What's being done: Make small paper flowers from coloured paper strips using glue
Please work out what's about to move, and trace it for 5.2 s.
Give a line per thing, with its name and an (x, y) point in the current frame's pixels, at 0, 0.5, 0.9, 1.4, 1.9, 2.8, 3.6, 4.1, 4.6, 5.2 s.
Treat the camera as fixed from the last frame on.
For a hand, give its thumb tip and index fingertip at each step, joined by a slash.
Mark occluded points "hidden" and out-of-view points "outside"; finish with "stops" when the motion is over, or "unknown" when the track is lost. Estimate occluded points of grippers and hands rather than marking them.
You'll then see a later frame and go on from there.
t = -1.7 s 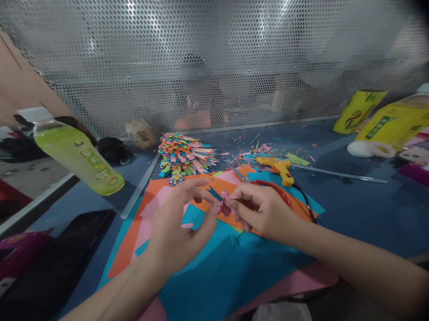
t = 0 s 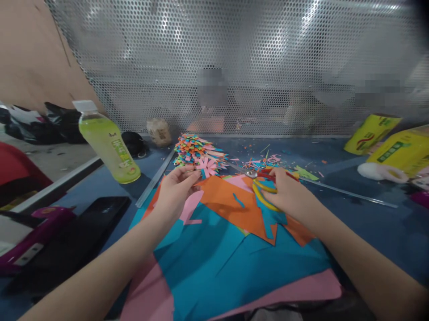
red and yellow handled scissors: (258, 183) (250, 185) stops
right hand: (263, 188)/(268, 178) (249, 193)/(256, 176) (248, 193)/(255, 180) (250, 190)/(258, 176) (248, 192)/(256, 178) (253, 189)/(261, 178) (252, 187)/(263, 177) (253, 188)/(261, 173) (250, 190)/(259, 175) (251, 193)/(258, 182)

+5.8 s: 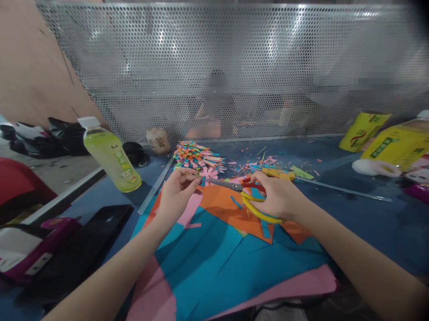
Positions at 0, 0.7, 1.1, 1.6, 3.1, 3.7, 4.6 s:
pink and blue paper flower: (208, 175) (207, 173) (208, 176) (207, 180) (231, 195) (234, 198) (237, 195)
red and yellow handled scissors: (247, 191) (245, 189) (246, 191) (246, 193) (258, 187) stops
left hand: (203, 179)/(196, 174) (204, 179)/(197, 174) (204, 182)/(200, 172) (208, 188)/(203, 175) (224, 203)/(220, 177) (226, 209)/(234, 190) (223, 198)/(213, 181)
right hand: (245, 196)/(252, 185) (244, 196)/(248, 181) (245, 198)/(246, 182) (245, 202)/(244, 182) (229, 203)/(234, 211) (231, 208)/(239, 214) (238, 201)/(239, 206)

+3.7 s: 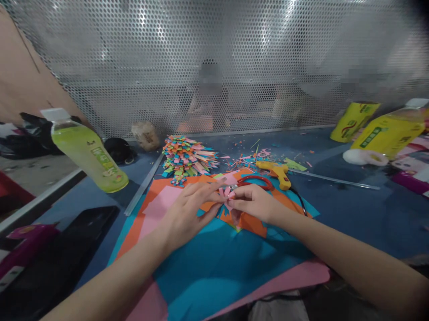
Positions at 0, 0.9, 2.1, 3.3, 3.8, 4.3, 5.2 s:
pink and blue paper flower: (227, 195) (229, 192) (228, 200) (231, 197) (233, 182) (228, 190) (231, 188)
left hand: (218, 207)/(226, 186) (214, 196)/(203, 178) (217, 215)/(229, 201) (218, 209)/(233, 193) (221, 207)/(226, 173) (220, 204)/(211, 169) (204, 182)/(202, 180)
right hand: (223, 206)/(232, 212) (230, 198)/(231, 203) (231, 209)/(232, 213) (225, 204)/(229, 210) (231, 187)/(237, 196) (228, 198)/(231, 205) (230, 194)/(221, 190)

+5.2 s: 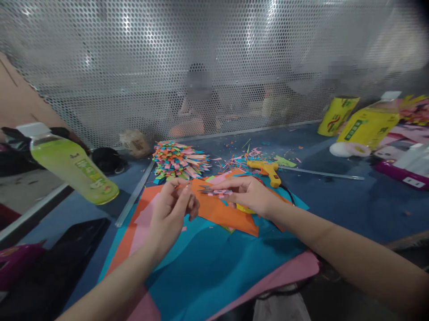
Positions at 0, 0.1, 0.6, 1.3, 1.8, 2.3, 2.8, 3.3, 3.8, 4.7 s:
pink and blue paper flower: (220, 192) (219, 205) (215, 208) (215, 201) (221, 180) (225, 177) (233, 162) stops
left hand: (193, 188)/(191, 186) (194, 188)/(197, 183) (210, 208)/(206, 183) (209, 200)/(206, 189) (218, 212)/(211, 186) (215, 202)/(212, 186) (242, 214)/(237, 182) (235, 197)/(222, 177) (224, 194)/(217, 184) (197, 201)/(193, 185)
right hand: (218, 197)/(210, 194) (221, 204)/(209, 198) (221, 196)/(211, 184) (214, 205)/(222, 205) (229, 180)/(229, 181) (230, 176)/(231, 179) (240, 161)/(241, 164) (237, 164)/(240, 168) stops

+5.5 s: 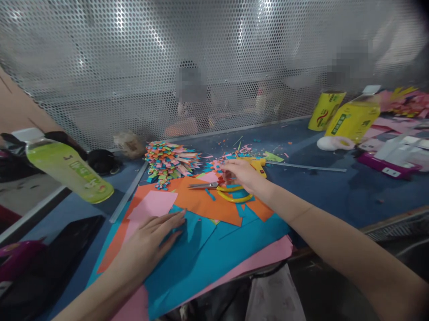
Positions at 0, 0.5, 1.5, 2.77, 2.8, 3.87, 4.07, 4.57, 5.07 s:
pink and blue paper flower: (216, 165) (216, 165) (217, 162) (242, 134) (242, 135) (225, 155) (222, 156) (212, 167) (206, 173)
left hand: (180, 234)/(187, 217) (170, 228)/(176, 206) (172, 206)/(177, 202) (219, 152)/(223, 150) (219, 152)/(223, 150) (209, 190)/(212, 171) (199, 195)/(206, 175) (200, 206)/(199, 175) (181, 184)/(178, 181)
right hand: (219, 166)/(224, 170) (219, 166)/(224, 171) (221, 162)/(226, 167) (246, 133)/(250, 142) (246, 134)/(249, 142) (229, 152)/(236, 159) (227, 154)/(234, 162) (213, 167)/(222, 175) (209, 175)/(214, 179)

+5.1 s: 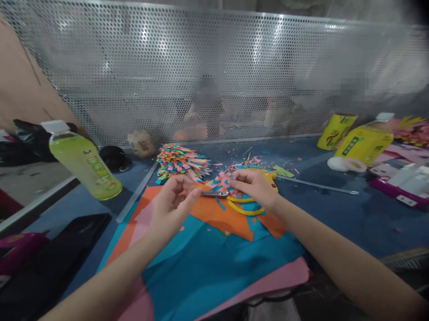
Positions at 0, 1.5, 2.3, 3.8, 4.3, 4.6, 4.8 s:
pink and blue paper flower: (224, 180) (220, 196) (217, 202) (199, 206) stops
left hand: (200, 189)/(196, 185) (213, 208)/(217, 206) (214, 207)/(212, 205) (179, 227)/(199, 202) (175, 221)/(186, 214) (174, 219)/(194, 207) (175, 219)/(195, 204)
right hand: (227, 182)/(230, 187) (219, 197)/(219, 192) (217, 207)/(219, 198) (249, 174)/(250, 175) (248, 175)/(250, 178) stops

